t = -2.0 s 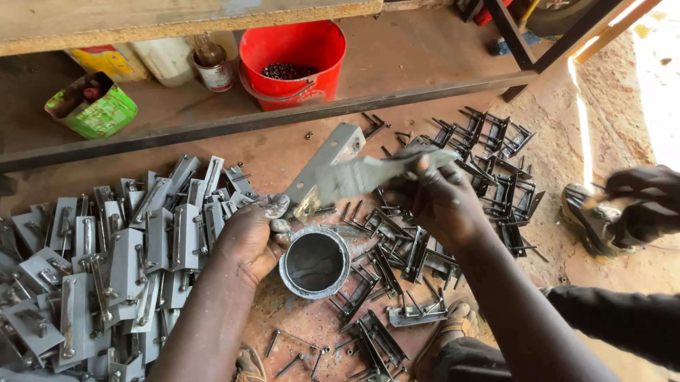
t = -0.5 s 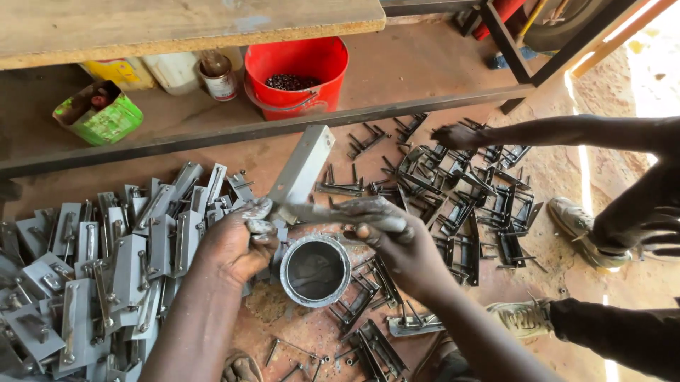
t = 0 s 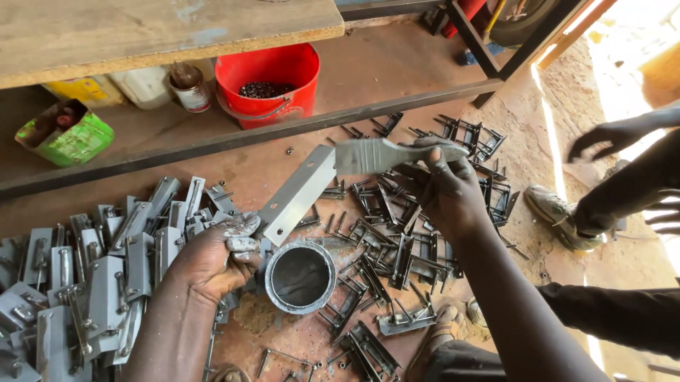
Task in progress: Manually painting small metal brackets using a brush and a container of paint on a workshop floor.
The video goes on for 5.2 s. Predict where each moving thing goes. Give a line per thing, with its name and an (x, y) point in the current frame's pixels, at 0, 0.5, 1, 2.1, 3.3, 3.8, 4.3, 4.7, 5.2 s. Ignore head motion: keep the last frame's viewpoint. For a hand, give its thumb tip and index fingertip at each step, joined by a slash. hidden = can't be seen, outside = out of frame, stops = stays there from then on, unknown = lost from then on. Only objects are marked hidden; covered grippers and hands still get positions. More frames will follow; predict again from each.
paint brush coated in gray paint: (391, 155) (394, 160) (404, 155) (377, 174) (400, 233) (328, 225) (325, 238) (332, 222) (333, 187)
gray metal angle bracket with holes: (297, 196) (305, 205) (308, 205) (304, 215) (285, 200) (301, 224) (312, 220) (296, 219) (307, 214)
left hand: (258, 224)/(245, 224) (259, 228)/(256, 224) (256, 230)/(256, 227) (262, 225)/(267, 221) (239, 227)/(254, 215) (283, 239)/(285, 236) (315, 237)/(316, 255) (284, 244)/(285, 244) (276, 233)/(291, 242)
right hand: (433, 152)/(419, 144) (437, 150)/(423, 149) (450, 147)/(439, 144) (410, 155)/(408, 159) (380, 196)/(379, 204) (314, 239)/(314, 221) (325, 242)/(327, 236) (327, 229)/(326, 218) (353, 176)/(343, 186)

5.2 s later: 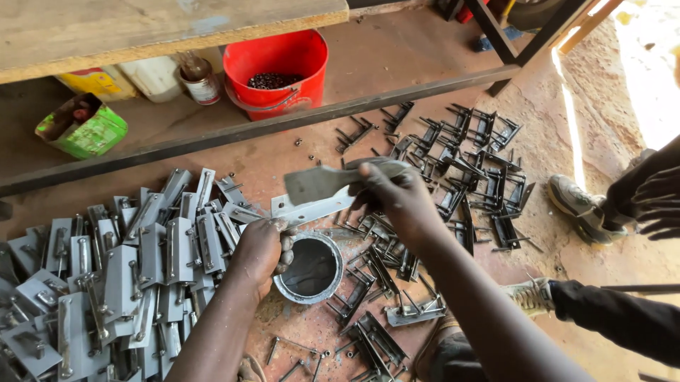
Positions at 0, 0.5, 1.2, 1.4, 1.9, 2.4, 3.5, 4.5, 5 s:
paint brush coated in gray paint: (338, 178) (385, 164) (375, 178) (376, 181) (388, 159) (408, 154) (334, 223) (341, 192) (377, 166)
gray metal angle bracket with holes: (313, 206) (312, 199) (316, 194) (326, 201) (315, 195) (317, 189) (309, 236) (297, 224) (275, 199)
left hand: (282, 224)/(298, 233) (281, 219)/(288, 229) (285, 214)/(293, 222) (296, 215)/(299, 225) (283, 213)/(291, 222) (280, 209)/(289, 221) (308, 219)/(317, 252) (266, 227)/(269, 220) (223, 218)/(227, 214)
right hand: (358, 167)/(348, 177) (394, 154)/(393, 166) (400, 149)/(395, 168) (381, 157)/(380, 181) (420, 136)/(409, 152) (417, 142)/(418, 150) (325, 234)/(323, 228) (358, 170)/(352, 189) (382, 146)/(382, 157)

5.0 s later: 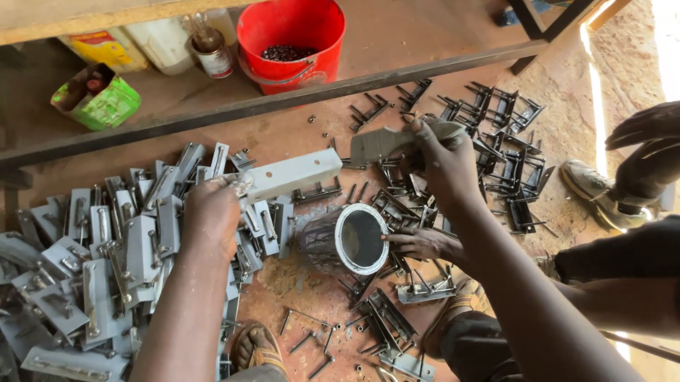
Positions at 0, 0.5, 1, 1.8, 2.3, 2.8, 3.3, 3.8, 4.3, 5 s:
paint brush coated in gray paint: (395, 141) (375, 143) (312, 250) (310, 245) (308, 242) (361, 220) (332, 185) (324, 194) (329, 188) (336, 184)
gray metal angle bracket with holes: (289, 175) (296, 171) (244, 148) (236, 152) (217, 149) (274, 183) (274, 185) (273, 187) (283, 192) (289, 191)
metal U-bolt: (312, 348) (312, 348) (312, 348) (320, 334) (287, 238) (302, 178) (289, 180) (289, 182) (296, 181) (307, 183)
left hand: (237, 192)/(241, 189) (256, 192)/(260, 187) (222, 180)/(224, 171) (215, 184)/(225, 174) (185, 171)/(193, 159) (232, 177)/(237, 169) (243, 179)/(249, 169) (243, 183)/(252, 173) (247, 182)/(255, 173) (261, 183)/(265, 174)
right hand: (403, 120)/(401, 132) (387, 131)/(390, 144) (312, 269)/(316, 275) (325, 332)/(327, 333) (305, 271)/(304, 258) (325, 164)/(325, 178) (304, 186)/(308, 194) (299, 204)/(305, 199) (306, 193)/(314, 193) (314, 206)/(335, 184)

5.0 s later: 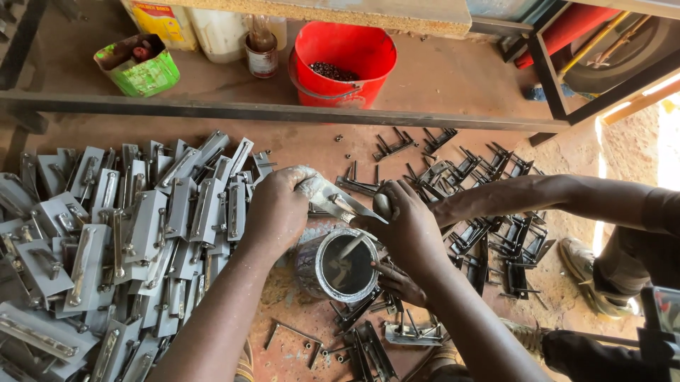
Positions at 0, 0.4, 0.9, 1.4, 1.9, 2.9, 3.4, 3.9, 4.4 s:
paint brush coated in gray paint: (382, 206) (382, 204) (400, 200) (382, 224) (384, 256) (367, 234) (371, 221) (348, 215) (430, 169)
gray metal angle bracket with holes: (335, 202) (333, 193) (341, 217) (339, 252) (350, 198) (289, 230) (299, 227) (289, 210) (301, 149)
metal U-bolt: (356, 198) (350, 197) (348, 220) (358, 241) (362, 209) hidden hidden hidden (304, 163)
left hand: (312, 187)/(314, 179) (305, 172)/(307, 164) (316, 191)/(325, 188) (350, 216)/(357, 218) (326, 217)/(320, 214) (287, 229)/(251, 223) (297, 231)/(254, 224) (287, 217)/(254, 206) (296, 198)/(256, 138)
right hand: (356, 223)/(381, 205) (352, 228)/(378, 191) (376, 204)/(370, 186) (371, 228)/(368, 227) (366, 206)/(366, 212) (375, 192)/(365, 219) (349, 222)/(355, 219) (348, 219)/(347, 211) (455, 157)/(443, 175)

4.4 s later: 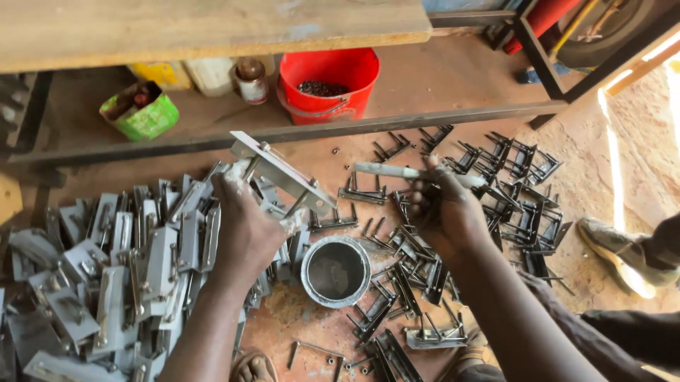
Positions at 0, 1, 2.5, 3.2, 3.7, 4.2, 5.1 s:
paint brush coated in gray paint: (412, 173) (364, 213) (364, 368) (372, 286) (465, 245) (459, 228) (404, 234)
gray metal angle bracket with holes: (283, 173) (267, 164) (301, 206) (300, 195) (327, 219) (335, 219) (340, 219)
metal U-bolt: (278, 189) (282, 161) (307, 181) (303, 164) (350, 214) (341, 193) (340, 192)
metal U-bolt: (318, 351) (318, 351) (308, 345) (363, 301) (450, 229) (446, 182) (358, 213)
left hand: (284, 220)/(238, 169) (301, 200)/(236, 150) (299, 205)/(309, 224) (291, 187)/(293, 209) (333, 254)/(315, 196) (322, 203)/(346, 234) (320, 198)/(352, 239)
right hand: (434, 158)/(426, 178) (383, 195)/(380, 207) (325, 353)/(331, 340) (383, 299)/(397, 315) (442, 201)/(434, 209) (430, 212)/(419, 212) (381, 239)/(384, 223)

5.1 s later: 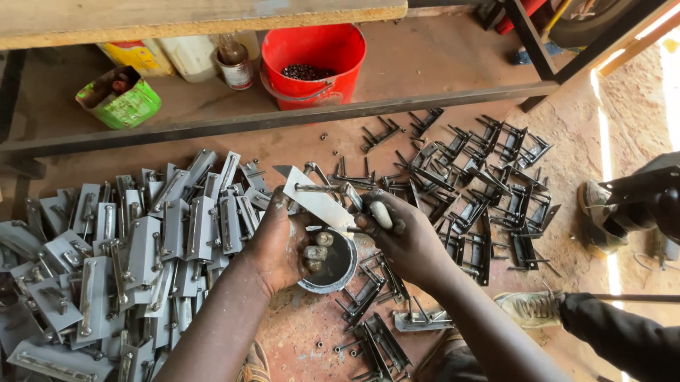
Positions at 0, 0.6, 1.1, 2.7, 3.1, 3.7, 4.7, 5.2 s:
paint brush coated in gray paint: (380, 215) (360, 236) (371, 215) (197, 329) (162, 304) (346, 265) (525, 351) (520, 381)
gray metal angle bracket with holes: (317, 202) (317, 203) (331, 210) hidden hidden hidden hidden hidden
open can of gray paint: (326, 260) (326, 260) (326, 260) (326, 260) (326, 260) hidden (469, 281) (498, 308)
metal U-bolt: (317, 174) (325, 180) (343, 186) hidden hidden hidden hidden hidden
metal U-bolt: (329, 194) (321, 211) (339, 219) hidden hidden hidden hidden hidden
left hand: (296, 181)/(330, 222) (303, 183)/(335, 222) (318, 177)/(345, 222) unknown
right hand: (357, 221)/(361, 205) (340, 246)/(344, 230) (336, 246)/(361, 222) (208, 337)/(201, 314) (123, 336)/(113, 336) (328, 267)/(359, 268) (499, 298)/(502, 313) (518, 340)/(511, 352)

